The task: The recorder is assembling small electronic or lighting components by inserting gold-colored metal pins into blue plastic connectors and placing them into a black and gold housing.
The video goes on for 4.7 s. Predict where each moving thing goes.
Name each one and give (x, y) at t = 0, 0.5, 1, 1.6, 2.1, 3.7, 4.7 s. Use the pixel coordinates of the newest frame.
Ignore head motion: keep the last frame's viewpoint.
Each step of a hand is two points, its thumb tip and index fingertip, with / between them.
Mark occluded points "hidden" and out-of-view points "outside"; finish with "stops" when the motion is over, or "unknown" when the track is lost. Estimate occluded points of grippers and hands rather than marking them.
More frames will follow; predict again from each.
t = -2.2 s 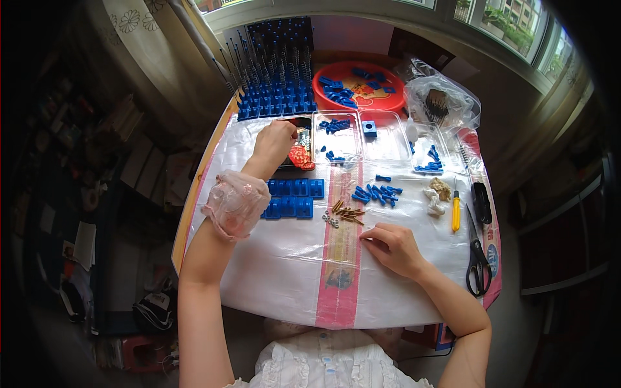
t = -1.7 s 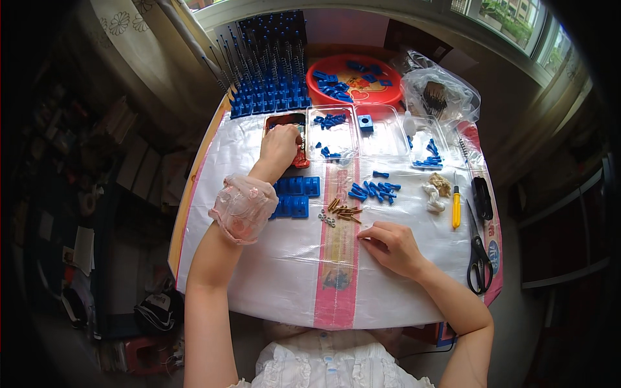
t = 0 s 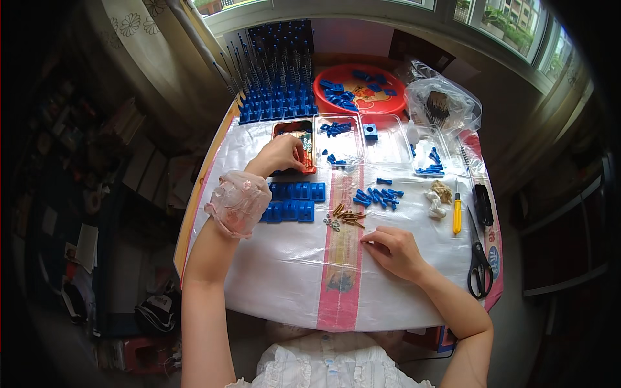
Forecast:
left hand: (304, 170)/(298, 159) (297, 161)/(290, 154) (282, 154)/(283, 156) (265, 125)/(270, 125) (273, 143)/(275, 142) (298, 141)/(297, 139) (297, 142)/(299, 140)

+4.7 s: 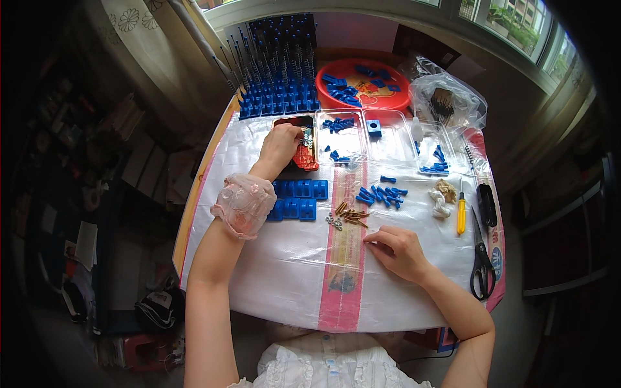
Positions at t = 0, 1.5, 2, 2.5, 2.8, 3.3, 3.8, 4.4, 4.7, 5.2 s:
left hand: (298, 138)/(300, 135) (296, 138)/(306, 134) (297, 137)/(306, 136) (298, 141)/(309, 138) (297, 139)/(308, 133) (300, 179)/(306, 172) (329, 221)/(325, 223) (319, 206)/(299, 222) (313, 204)/(309, 207) (319, 214)/(323, 211)

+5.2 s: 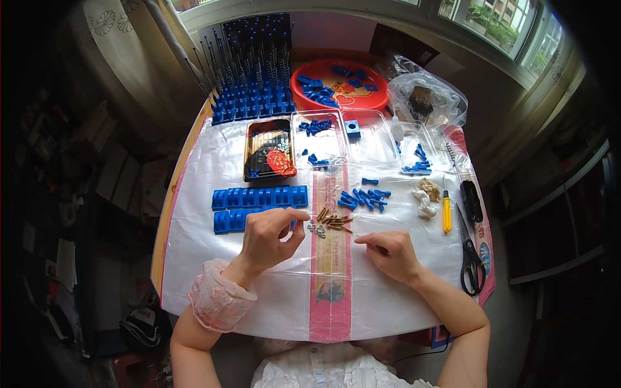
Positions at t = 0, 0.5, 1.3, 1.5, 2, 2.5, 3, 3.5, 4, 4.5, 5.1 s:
left hand: (299, 222)/(304, 219) (298, 218)/(305, 215) (300, 217)/(307, 214) (299, 218)/(307, 214) (299, 218)/(306, 213) (290, 215)/(304, 210) (282, 201)/(292, 197) (275, 195)/(282, 188) (245, 180)/(246, 165) (258, 185)/(262, 175) (302, 213)/(293, 196)
right hand: (368, 243)/(359, 238) (369, 243)/(364, 239) (370, 242)/(363, 237) (369, 241)/(362, 238) (369, 241)/(363, 239) (370, 244)/(364, 241) (375, 239)/(369, 236) (415, 227)/(409, 221) (273, 380)/(267, 363) (189, 380)/(188, 363) (192, 386)/(189, 369)

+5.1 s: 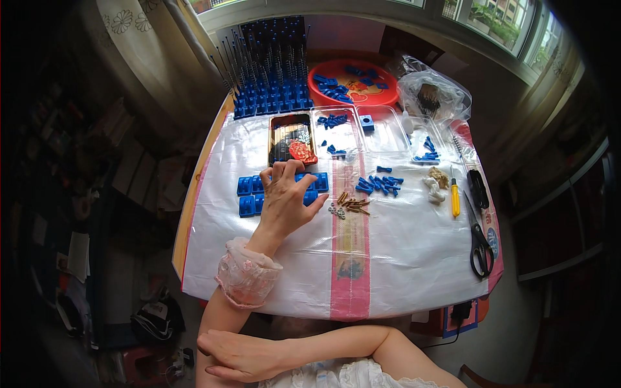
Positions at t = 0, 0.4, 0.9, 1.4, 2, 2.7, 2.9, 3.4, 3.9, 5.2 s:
blue plastic housing block: (310, 198) (310, 198) (310, 200) (311, 205) (312, 208) (356, 242) (359, 238) (356, 240) (351, 235) (351, 235)
small blue plastic lever: hidden hidden hidden hidden hidden hidden hidden hidden (392, 189) (340, 206)
left hand: (323, 196)/(314, 181) (321, 205)/(304, 191) (317, 216)/(307, 193) (319, 219)/(307, 198) (320, 224)/(306, 203) (361, 259)/(355, 232) (363, 255)/(357, 228) (357, 257)/(361, 230) (353, 243)/(364, 220) (341, 203)/(342, 197)
right hand: (211, 365)/(209, 349) (215, 369)/(211, 349) (215, 367)/(211, 344) (217, 363)/(213, 340) (241, 348)/(242, 335) (402, 204)/(404, 199) (397, 192)/(402, 186) (397, 194)/(400, 190) (394, 195)/(395, 191) (374, 225)/(371, 219)

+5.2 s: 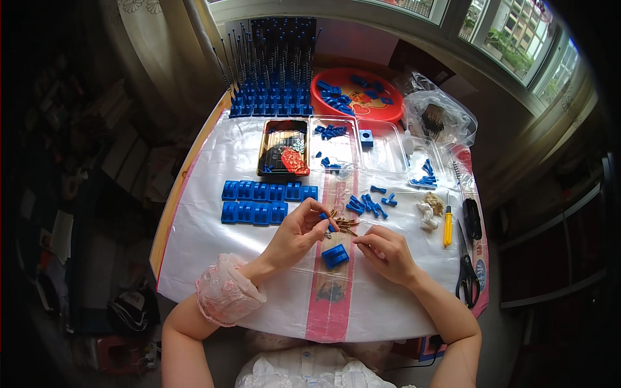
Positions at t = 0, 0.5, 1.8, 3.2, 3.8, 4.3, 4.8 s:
small blue plastic lever: (328, 224) (341, 240) (341, 249) (334, 252) (339, 250) (345, 260) (345, 256)
left hand: (329, 222)/(331, 215) (339, 249)/(350, 233) (337, 256)/(342, 246) (334, 260)/(336, 254) (332, 261)/(338, 252) (339, 268)/(342, 257) (337, 275)/(343, 256)
right hand: (361, 247)/(360, 242) (363, 249)/(359, 236) (362, 250)/(357, 243) (359, 252)/(356, 245) (358, 255)/(354, 242) (349, 266)/(346, 254) (348, 263)/(345, 253)

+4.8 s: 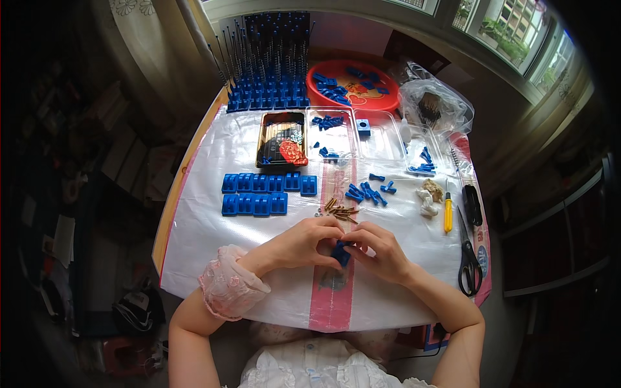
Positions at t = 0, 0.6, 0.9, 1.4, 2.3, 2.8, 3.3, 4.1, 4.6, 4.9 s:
blue plastic housing block: (341, 254) (339, 254) (339, 254) (341, 251) (347, 248) (351, 238) (350, 236) stops
small blue plastic lever: (345, 243) (343, 246) (343, 247) (350, 237) (356, 233) (363, 226) stops
left hand: (339, 263)/(343, 245) (340, 265)/(351, 236) (339, 265)/(352, 235) (339, 263)/(355, 228) (343, 232)/(347, 233) (345, 241)/(350, 230) (342, 242)/(353, 228) (340, 242)/(353, 222) stops
right hand: (349, 251)/(346, 240) (350, 253)/(343, 241) (350, 253)/(343, 241) (353, 243)/(348, 229) (357, 238)/(353, 229) (361, 236)/(359, 222) (360, 237)/(361, 226) stops

